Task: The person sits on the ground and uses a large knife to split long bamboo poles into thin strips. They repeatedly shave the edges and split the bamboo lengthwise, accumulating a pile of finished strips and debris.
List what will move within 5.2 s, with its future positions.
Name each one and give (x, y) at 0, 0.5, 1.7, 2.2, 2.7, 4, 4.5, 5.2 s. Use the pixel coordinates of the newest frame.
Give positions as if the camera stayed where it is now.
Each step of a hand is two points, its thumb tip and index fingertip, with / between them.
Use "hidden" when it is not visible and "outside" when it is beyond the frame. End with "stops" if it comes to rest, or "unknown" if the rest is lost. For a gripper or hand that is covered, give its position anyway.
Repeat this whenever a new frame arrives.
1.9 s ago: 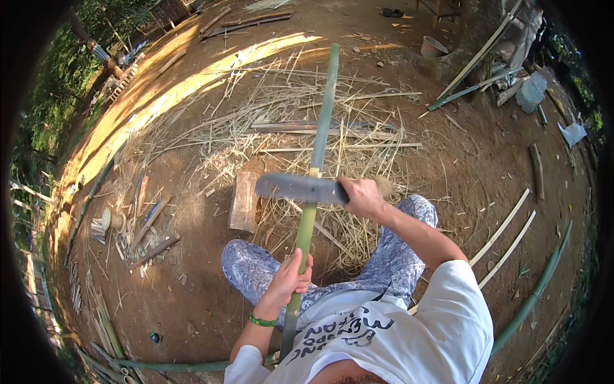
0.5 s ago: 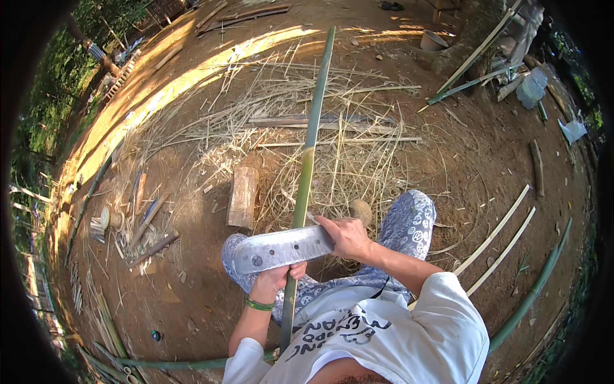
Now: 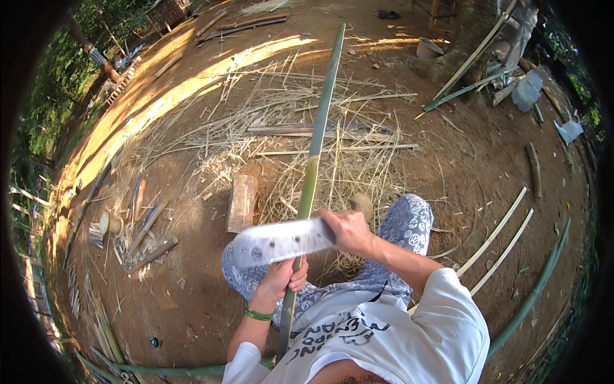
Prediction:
large knife with wooden handle: (303, 236) (316, 159) (404, 82) (360, 164) (363, 248) (316, 201) (334, 151) (343, 146)
long bamboo strip, green outside and pale inside: (309, 187) (305, 189) (306, 198) (322, 174) (314, 166) (317, 166) (321, 170) (315, 175)
left hand: (293, 245)/(302, 262) (283, 262)/(294, 281) (265, 300)/(273, 318) (291, 250)/(300, 261) (292, 232)/(305, 233) (306, 216)/(309, 230) (297, 242)/(303, 257) (271, 285)/(274, 300)
right hand: (329, 231)/(322, 209) (342, 179)/(337, 159) (398, 97)/(394, 96) (347, 181)/(347, 168) (347, 230)/(355, 230) (351, 206)/(353, 195) (373, 171)/(373, 162) (383, 149)/(384, 142)

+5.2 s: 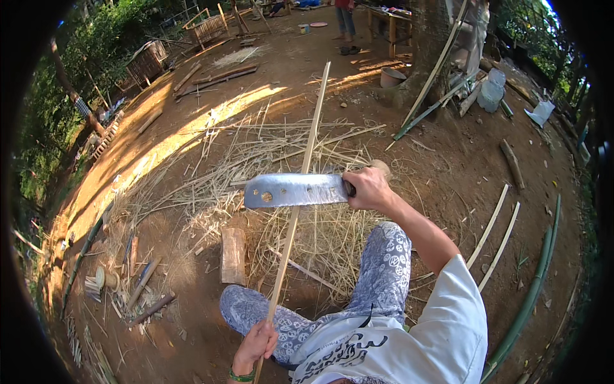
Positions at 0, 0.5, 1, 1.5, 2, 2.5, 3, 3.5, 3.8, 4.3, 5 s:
large knife with wooden handle: (316, 189) (373, 104) (300, 246) (312, 218) (324, 204) (354, 117) (391, 102) (303, 249) (299, 252) (306, 244) (311, 239)
long bamboo strip, green outside and pale inside: (294, 219) (300, 230) (294, 214) (298, 217) (305, 224) (310, 224) (309, 233) (306, 222) (306, 219) (300, 215) (302, 208)
left hand: (267, 323)/(271, 337) (272, 320)/(276, 329) (289, 271)/(293, 281) (288, 287)/(290, 297) (284, 316)/(286, 320) (277, 340)/(280, 347) (273, 344)/(273, 349) (295, 273)/(298, 276) (295, 264)/(297, 268) (297, 264)/(302, 271) (289, 294)/(291, 303)
right hand: (352, 185)/(352, 179) (380, 132)/(386, 130) (335, 248)/(338, 238) (348, 226)/(349, 217) (360, 202)/(361, 192) (375, 138)/(380, 132) (398, 126)/(404, 126) (339, 253)/(342, 245) (334, 258)/(337, 247) (342, 239)/(343, 233) (346, 230)/(345, 221)

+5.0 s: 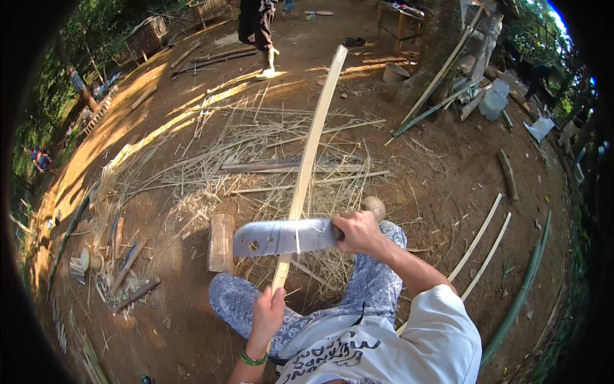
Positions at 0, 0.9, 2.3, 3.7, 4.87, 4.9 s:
large knife with wooden handle: (306, 235) (302, 214) (283, 273) (305, 217) (372, 91) (378, 87)
long bamboo strip, green outside and pale inside: (298, 202) (273, 214) (285, 216) (286, 234) (290, 227) (292, 228)
left hand: (282, 292)/(283, 301) (267, 321)/(267, 327) (271, 287)/(278, 291) (273, 316)/(277, 324) (271, 348)/(275, 357) (271, 348)/(275, 357)
right hand: (343, 228)/(343, 219) (336, 197)/(337, 190) (317, 273)/(320, 260) (340, 232)/(341, 224) (388, 112)/(393, 109) (391, 110)/(396, 109)

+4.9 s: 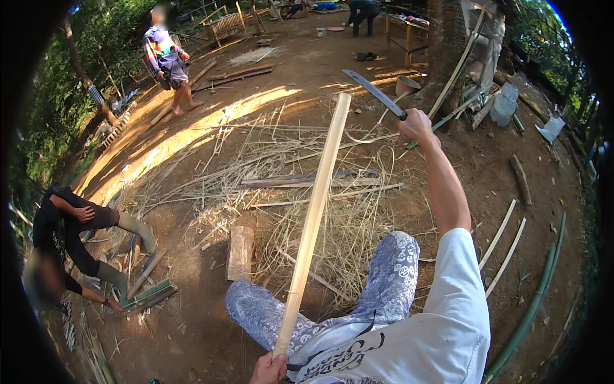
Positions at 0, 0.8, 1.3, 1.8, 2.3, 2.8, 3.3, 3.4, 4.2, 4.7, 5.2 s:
large knife with wooden handle: (387, 102) (362, 104) (418, 84) (438, 91) (398, 116) (382, 120) (402, 149) (373, 185) (365, 188) (357, 188) (354, 187)
long bamboo strip, green outside and pale inside: (308, 238) (309, 227) (335, 235) (321, 236) (324, 241) (325, 247) (310, 256) (310, 260) (311, 283) (307, 286) (305, 283)
left hand: (282, 353)/(286, 362) (283, 346)/(287, 352) (292, 343)/(296, 353) (279, 341)/(284, 344) (285, 337)/(280, 339) (289, 340)/(282, 341) (283, 331)/(276, 336) (286, 328)/(279, 334) (275, 315)/(279, 309) (282, 348)/(270, 345) (281, 357)/(268, 361)
right hand: (400, 123)/(405, 122) (350, 117)/(348, 117) (402, 93)/(402, 98) (437, 82)/(440, 89) (383, 128)/(384, 130) (375, 136)/(377, 142) (390, 178)/(391, 179) (365, 210)/(366, 209) (337, 216)/(346, 216) (333, 215)/(341, 215) (330, 214)/(339, 214)

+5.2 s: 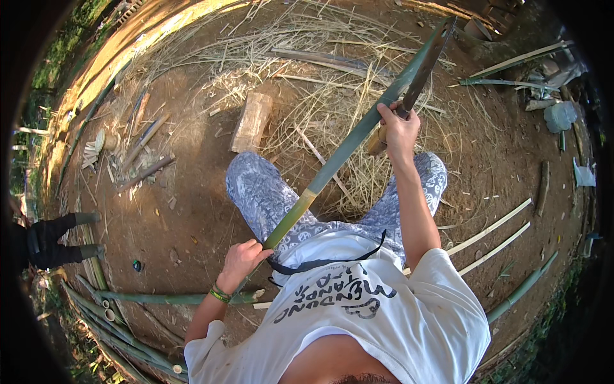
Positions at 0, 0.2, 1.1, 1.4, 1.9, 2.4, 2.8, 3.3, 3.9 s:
large knife with wooden handle: (417, 88) (416, 86) (428, 89) (347, 142) (439, 76) (457, 58) (483, 53) (512, 58) (381, 147)
long bamboo strip, green outside and pale inside: (325, 174) (324, 173) (352, 131) (364, 121) (382, 125) (403, 120) (413, 120) (402, 121) (389, 123)
left hand: (270, 254)/(255, 256) (270, 281)/(258, 282) (351, 130)/(350, 150) (342, 137)/(347, 150) (361, 141)/(359, 157) (370, 149)/(365, 170) (373, 159)/(367, 178) (371, 158)/(369, 166) (369, 161)/(371, 151)
right hand: (380, 106)/(389, 109) (378, 105)/(387, 108) (396, 113)/(401, 114) (365, 162)/(373, 158) (429, 110)/(434, 110) (454, 94)/(461, 96) (482, 79)/(486, 76) (504, 86)/(505, 88) (412, 172)/(419, 161)

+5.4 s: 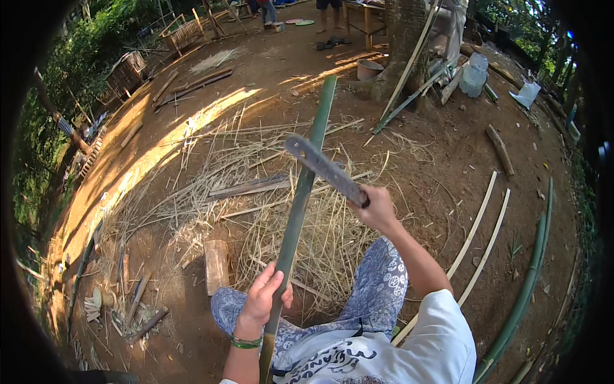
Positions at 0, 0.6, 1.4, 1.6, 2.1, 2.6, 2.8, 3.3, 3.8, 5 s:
large knife with wooden handle: (339, 180) (313, 195) (377, 86) (371, 109) (354, 240) (348, 239) stops
long bamboo strip, green outside and pale inside: (293, 230) (291, 235) (305, 218) (295, 230) (270, 240) (295, 233) (303, 232) (305, 228) (300, 227) (306, 249)
left hand: (280, 273)/(288, 263) (283, 269)/(289, 274) (288, 274)/(298, 276) (290, 276)/(295, 274) (268, 264)/(286, 262) (286, 257)/(305, 268) (289, 261)/(303, 276) (244, 319)/(250, 324) (257, 357)/(264, 367) (266, 346)/(273, 357)
right hand: (355, 204)/(353, 193) (345, 209)/(348, 202) (387, 113)/(392, 111) (373, 137)/(380, 139) (349, 245)/(363, 241) (302, 216)/(293, 216) (307, 217)/(300, 216) (298, 228)/(302, 215) (297, 219)/(304, 208) (320, 235)/(315, 251)

